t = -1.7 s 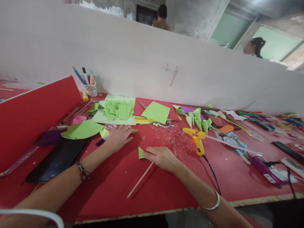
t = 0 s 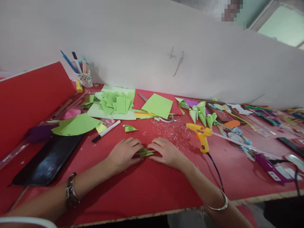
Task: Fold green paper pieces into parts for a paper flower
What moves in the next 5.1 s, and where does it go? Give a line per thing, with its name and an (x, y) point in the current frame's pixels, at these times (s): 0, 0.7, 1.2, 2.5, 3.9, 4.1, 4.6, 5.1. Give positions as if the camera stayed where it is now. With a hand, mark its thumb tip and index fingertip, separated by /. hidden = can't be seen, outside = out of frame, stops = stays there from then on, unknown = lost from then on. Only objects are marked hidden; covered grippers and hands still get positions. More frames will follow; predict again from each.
folded green paper piece: (144, 153) (144, 152) (142, 149) (142, 148) stops
thin wooden stick: (146, 153) (146, 153) (146, 153) (146, 152) hidden hidden (157, 151) (157, 150)
left hand: (141, 158)/(144, 151) (142, 156)/(143, 154) (142, 152)/(142, 153) (139, 151)/(140, 152) (136, 148)/(139, 152) (138, 148)/(138, 152) (140, 150)/(140, 151) (139, 148)/(137, 151)
right hand: (149, 158)/(148, 150) (149, 155)/(146, 154) (148, 156)/(145, 153) (149, 154)/(146, 154) (147, 149)/(146, 151) (147, 150)/(145, 151) stops

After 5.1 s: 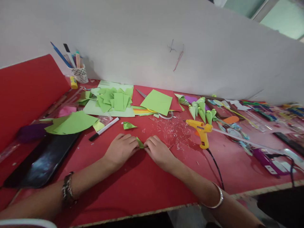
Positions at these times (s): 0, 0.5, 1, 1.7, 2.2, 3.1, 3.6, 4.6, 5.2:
left hand: (139, 146)/(136, 148) (138, 147)/(136, 148) (136, 146)/(137, 147) (139, 148)/(138, 149) (142, 146)/(138, 152) (143, 139)/(143, 145) (141, 140)/(141, 149) (141, 141)/(137, 149) (139, 146)/(138, 155)
right hand: (145, 149)/(144, 149) (146, 147)/(145, 149) (145, 146)/(146, 146) (147, 147)/(147, 147) (151, 147)/(148, 142) (146, 144)/(153, 144) (148, 142)/(153, 144) (145, 143)/(148, 142) (144, 148)/(148, 149)

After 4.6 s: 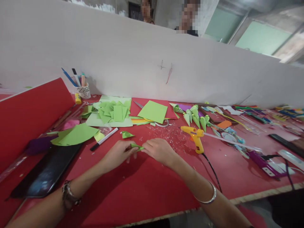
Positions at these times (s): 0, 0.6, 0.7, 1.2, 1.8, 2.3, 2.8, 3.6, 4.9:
folded green paper piece: (136, 147) (138, 153) (140, 155) (137, 154) (139, 159) (138, 157) (138, 159) (138, 166) (133, 152)
left hand: (139, 148)/(136, 156) (138, 153)/(137, 162) (137, 155)/(137, 160) (138, 150)/(131, 164) (141, 159)/(134, 162) (137, 157)/(129, 162) (135, 160)/(130, 165) (135, 168)/(129, 173) (130, 151)/(122, 155)
right hand: (142, 150)/(146, 149) (142, 155)/(147, 157) (142, 156)/(147, 159) (141, 155)/(145, 155) (142, 159)/(146, 164) (141, 157)/(144, 157) (140, 160)/(144, 164) (142, 166)/(145, 165) (146, 156)/(150, 154)

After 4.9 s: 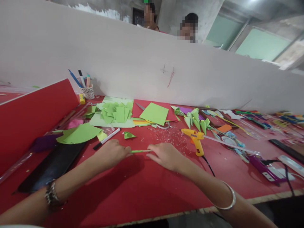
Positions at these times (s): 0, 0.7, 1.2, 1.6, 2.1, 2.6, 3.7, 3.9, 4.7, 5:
folded green paper piece: (135, 152) (131, 155) (119, 150) (130, 149) (137, 149) (140, 150) (137, 148) (137, 149) (136, 148) (137, 150)
thin wooden stick: (146, 151) (147, 153) (156, 140) (149, 134) stops
left hand: (132, 151)/(123, 155) (119, 154)/(116, 159) (114, 152)/(107, 156) (128, 152)/(120, 159) (140, 153)/(135, 160) (139, 154)/(140, 151) (138, 152)/(140, 148) (137, 153)/(140, 148) (131, 149)/(133, 153) (133, 152)/(130, 155)
right hand: (148, 156)/(151, 155) (148, 153)/(156, 159) (162, 143)/(165, 151) (154, 135)/(151, 127) (140, 151)/(138, 147) (143, 151)/(138, 145) (141, 153)/(138, 154) (141, 153)/(140, 156) (143, 152)/(143, 153) (142, 154)/(142, 155)

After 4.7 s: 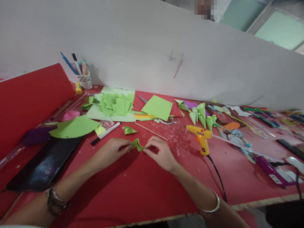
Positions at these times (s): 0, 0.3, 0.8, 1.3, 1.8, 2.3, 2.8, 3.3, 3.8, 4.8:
folded green paper piece: (137, 145) (138, 147) (137, 152) (138, 151) (138, 151) (139, 152) (138, 155) (138, 152) (138, 150) (140, 158)
thin wooden stick: (151, 131) (151, 131) (151, 131) (151, 131) (151, 131) (151, 131) (151, 131) (151, 131) (153, 136) (140, 159)
left hand: (131, 147)/(134, 149) (133, 149)/(130, 152) (138, 156)/(130, 163) (132, 152)/(131, 151) (130, 153)/(134, 148) (130, 153)/(136, 145) (136, 158)/(135, 154) (134, 150)/(139, 143) (133, 151)/(139, 145) (136, 153)/(140, 154)
right hand: (144, 150)/(145, 151) (143, 152)/(144, 153) (142, 153)/(141, 155) (142, 156)/(142, 155) (141, 158)/(144, 159) (140, 161)/(144, 160) (142, 155)/(136, 151) (147, 146)/(146, 145) (158, 139)/(154, 139) (153, 155)/(150, 156)

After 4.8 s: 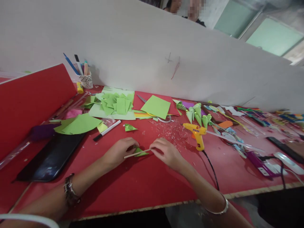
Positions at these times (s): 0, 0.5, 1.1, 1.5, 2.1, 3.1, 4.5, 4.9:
thin wooden stick: (140, 153) (146, 155) (143, 158) hidden hidden (152, 155) hidden hidden
left hand: (136, 148)/(140, 149) (136, 150)/(138, 152) (135, 151)/(137, 152) (136, 158)/(137, 159) (136, 158)/(138, 159) (132, 159)/(136, 159) (133, 150)/(134, 155) (138, 152)/(131, 153)
right hand: (152, 150)/(149, 151) (149, 155)/(146, 155) (143, 159)/(143, 159) (145, 159)/(144, 161) (145, 159)/(143, 160) (144, 158)/(143, 159) (148, 150)/(148, 153) (149, 152)/(148, 153)

